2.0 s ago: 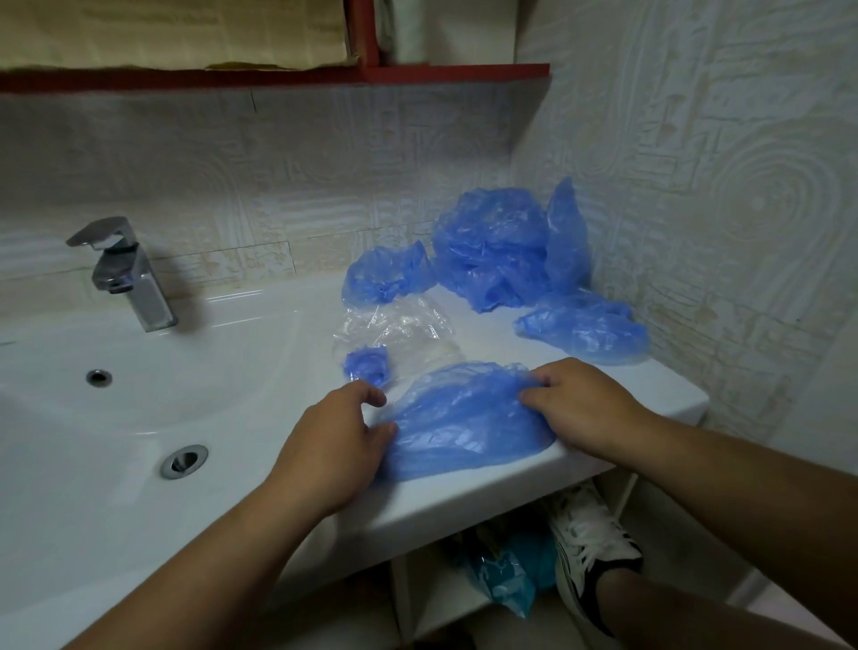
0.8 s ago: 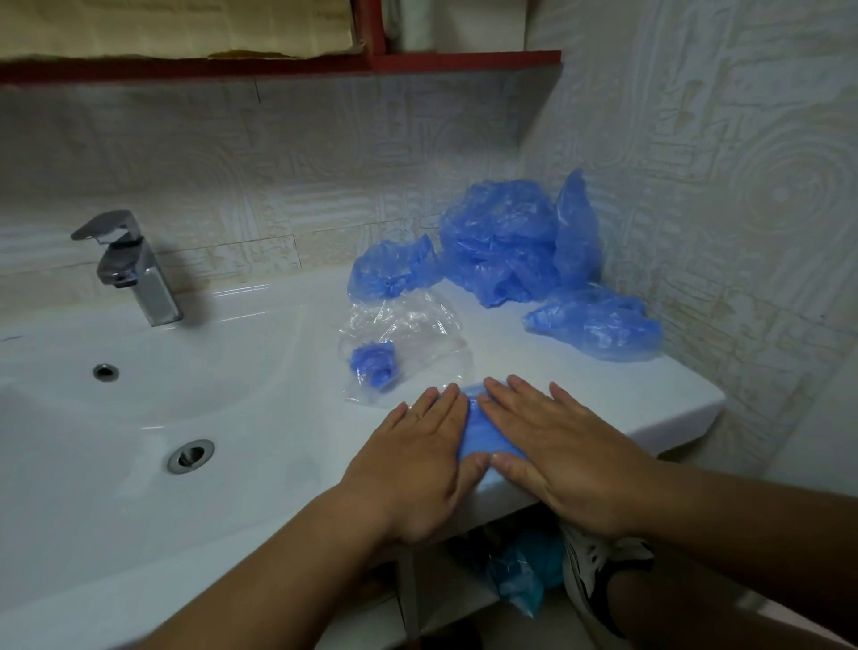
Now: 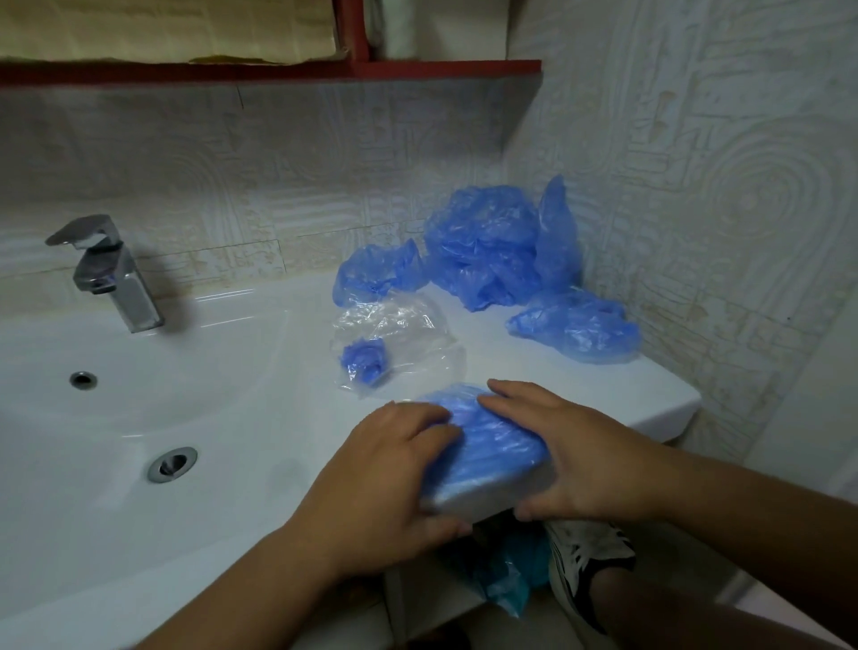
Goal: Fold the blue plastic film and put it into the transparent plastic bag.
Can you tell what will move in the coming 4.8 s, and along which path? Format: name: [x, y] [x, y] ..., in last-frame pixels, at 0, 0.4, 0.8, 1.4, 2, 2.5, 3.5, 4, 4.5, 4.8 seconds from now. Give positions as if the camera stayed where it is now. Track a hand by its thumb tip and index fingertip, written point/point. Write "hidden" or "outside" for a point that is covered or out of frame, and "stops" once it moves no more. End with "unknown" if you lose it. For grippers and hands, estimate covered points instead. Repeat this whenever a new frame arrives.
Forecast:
blue plastic film: [476, 440] [470, 437] [451, 425] [458, 418] [453, 424] [442, 424] [443, 436] [466, 435] [456, 428] [442, 426]
left hand: [475, 527]/[467, 431] [472, 490]/[462, 443] [395, 431]/[382, 459] [431, 413]/[421, 367] [485, 501]/[464, 399] [440, 492]/[421, 400] [433, 465]/[396, 402] [456, 466]/[447, 433] [404, 417]/[399, 433] [378, 406]/[364, 416]
right hand: [509, 507]/[475, 390] [513, 454]/[495, 442] [504, 410]/[491, 410] [491, 387]/[484, 385] [473, 490]/[456, 404] [462, 463]/[452, 394] [498, 486]/[475, 404] [509, 442]/[484, 421] [498, 399]/[490, 402] [492, 398]/[489, 396]

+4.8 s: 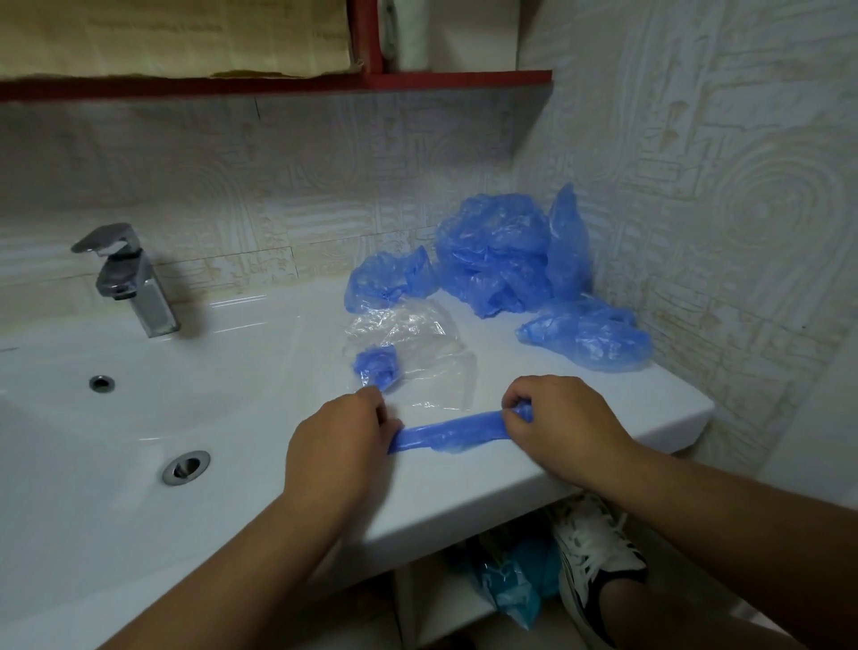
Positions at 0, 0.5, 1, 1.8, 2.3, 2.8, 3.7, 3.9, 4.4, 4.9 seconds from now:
blue plastic film: [453, 433] [481, 428] [468, 433] [441, 435] [487, 413] [501, 414] [494, 408] [495, 407] [495, 401] [493, 400]
left hand: [390, 412]/[376, 422] [483, 490]/[480, 409] [473, 514]/[464, 405] [428, 475]/[400, 421] [459, 451]/[472, 448] [484, 443]/[505, 438] [496, 449]/[504, 439] [495, 451]/[506, 437] [506, 439]/[512, 437] [493, 441]/[494, 443]
right hand: [504, 405]/[500, 403] [501, 404]/[497, 403] [489, 449]/[462, 395] [497, 472]/[469, 413] [518, 411]/[507, 406] [527, 458]/[511, 436] [501, 453]/[516, 451] [503, 478]/[492, 443] [501, 439]/[500, 447] [497, 459]/[489, 436]

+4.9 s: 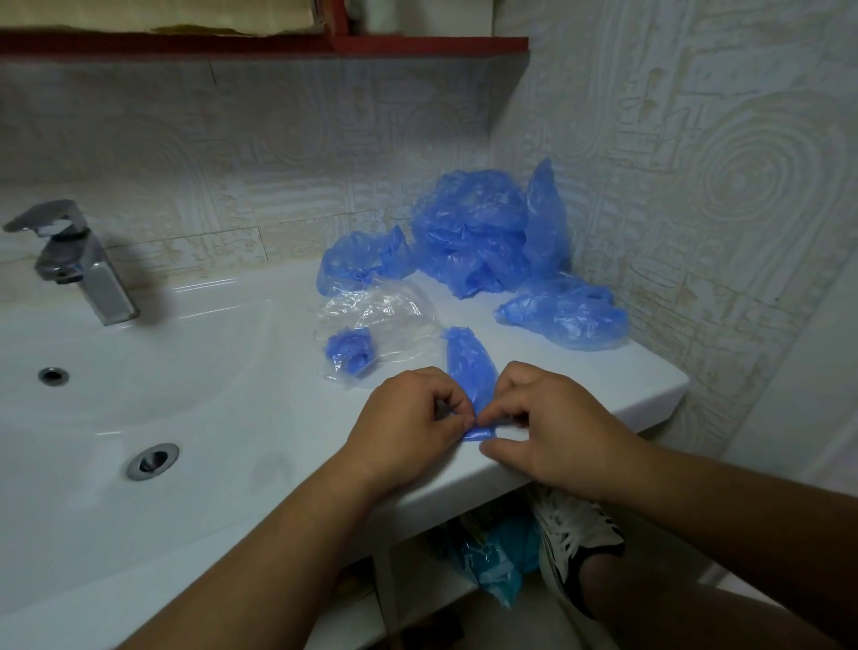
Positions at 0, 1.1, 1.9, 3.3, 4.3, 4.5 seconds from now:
blue plastic film: [471, 381] [475, 379] [484, 395] [476, 407] [480, 413] [480, 416]
left hand: [471, 422]/[472, 424] [475, 431]/[477, 427] [477, 421]/[481, 423] [471, 404]/[455, 423] [465, 394]/[446, 422] [465, 396]/[444, 408]
right hand: [475, 441]/[467, 418] [480, 422]/[475, 417] [492, 439]/[485, 419] [484, 402]/[491, 400] [480, 390]/[470, 386] [460, 414]/[448, 399]

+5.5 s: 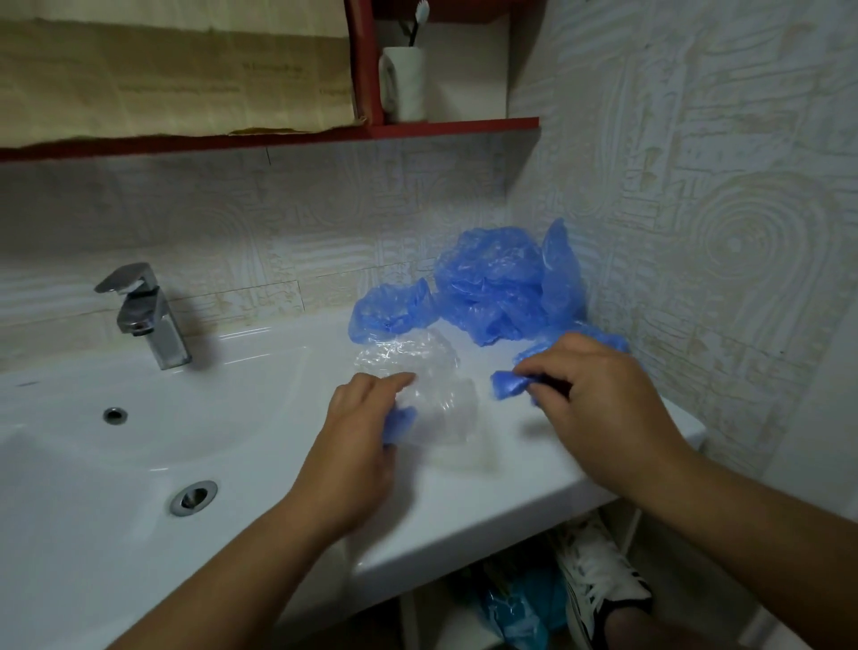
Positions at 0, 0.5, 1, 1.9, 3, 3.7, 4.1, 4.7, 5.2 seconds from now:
blue plastic film: [511, 385] [459, 451] [449, 457] [446, 480] [429, 395] hidden hidden hidden [431, 388]
transparent plastic bag: [429, 409] [431, 435] [436, 453] [438, 465] [435, 387] [409, 375] stops
blue plastic film: [583, 340] [583, 340] [583, 340] [583, 340] [570, 357] [464, 376] [438, 410] [450, 411] [505, 487]
left hand: [396, 425]/[414, 373] [420, 460]/[442, 390] [473, 483]/[485, 435] [455, 411]/[487, 416] [417, 383]/[414, 341] [441, 375]/[461, 388] [417, 406]/[431, 382] [359, 442]/[372, 435] [445, 444]/[440, 410]
right hand: [528, 388]/[513, 373] [459, 439]/[439, 428] [462, 456]/[429, 438] [461, 465]/[452, 459] [590, 406]/[582, 373] [484, 510]/[431, 478] [498, 389]/[505, 377] [565, 336]/[536, 343] [505, 362]/[502, 400]

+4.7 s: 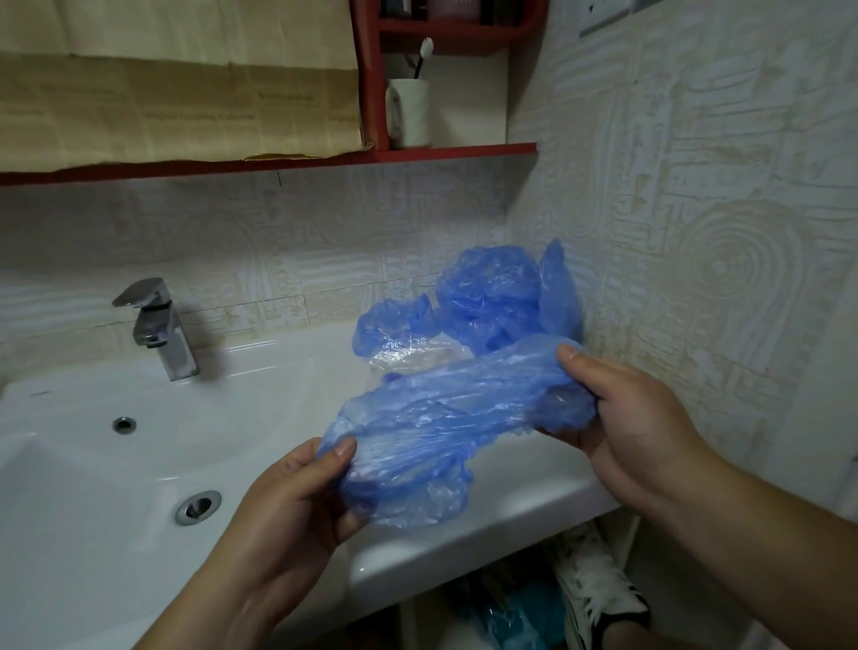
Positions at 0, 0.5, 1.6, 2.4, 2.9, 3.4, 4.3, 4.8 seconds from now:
blue plastic film: [449, 422] [499, 493] [421, 485] [412, 505] [438, 486] [456, 481] [462, 496] [443, 469]
left hand: [363, 451]/[375, 445] [444, 452]/[439, 421] [369, 412]/[339, 401] [355, 388]/[368, 391] [374, 379]/[373, 378] [399, 444]/[383, 437] [469, 589]/[460, 495] [362, 451]/[370, 467]
right hand: [556, 352]/[530, 358] [500, 376]/[497, 412] [489, 464]/[458, 462] [487, 537]/[440, 467] [475, 414]/[456, 418] [514, 399]/[499, 401] [515, 515]/[474, 475] [497, 441]/[502, 459]

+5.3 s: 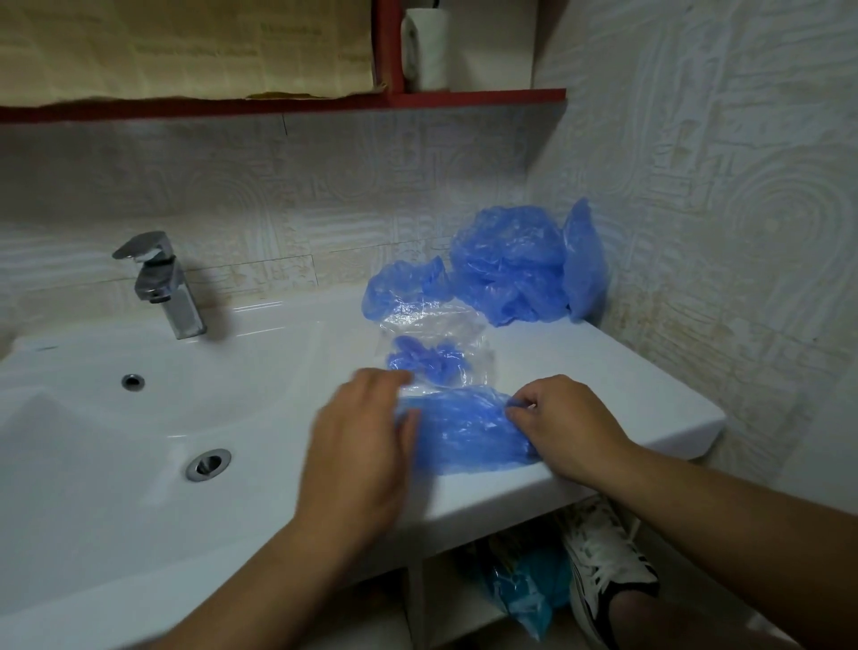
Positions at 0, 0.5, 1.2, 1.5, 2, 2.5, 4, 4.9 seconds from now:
blue plastic film: [463, 430] [482, 435] [460, 441] [481, 459] [480, 443] [456, 435] [457, 436] [480, 451]
left hand: [415, 405]/[408, 372] [466, 445]/[466, 401] [447, 447]/[433, 397] [487, 542]/[477, 444] [479, 491]/[459, 465] [385, 420]/[384, 415] [473, 495]/[444, 407] [475, 488]/[458, 433]
right hand: [506, 401]/[505, 405] [534, 359]/[534, 349] [473, 461]/[464, 403] [495, 539]/[471, 408] [525, 447]/[505, 429] [503, 405]/[505, 405] [456, 470]/[447, 399] [506, 507]/[488, 415]

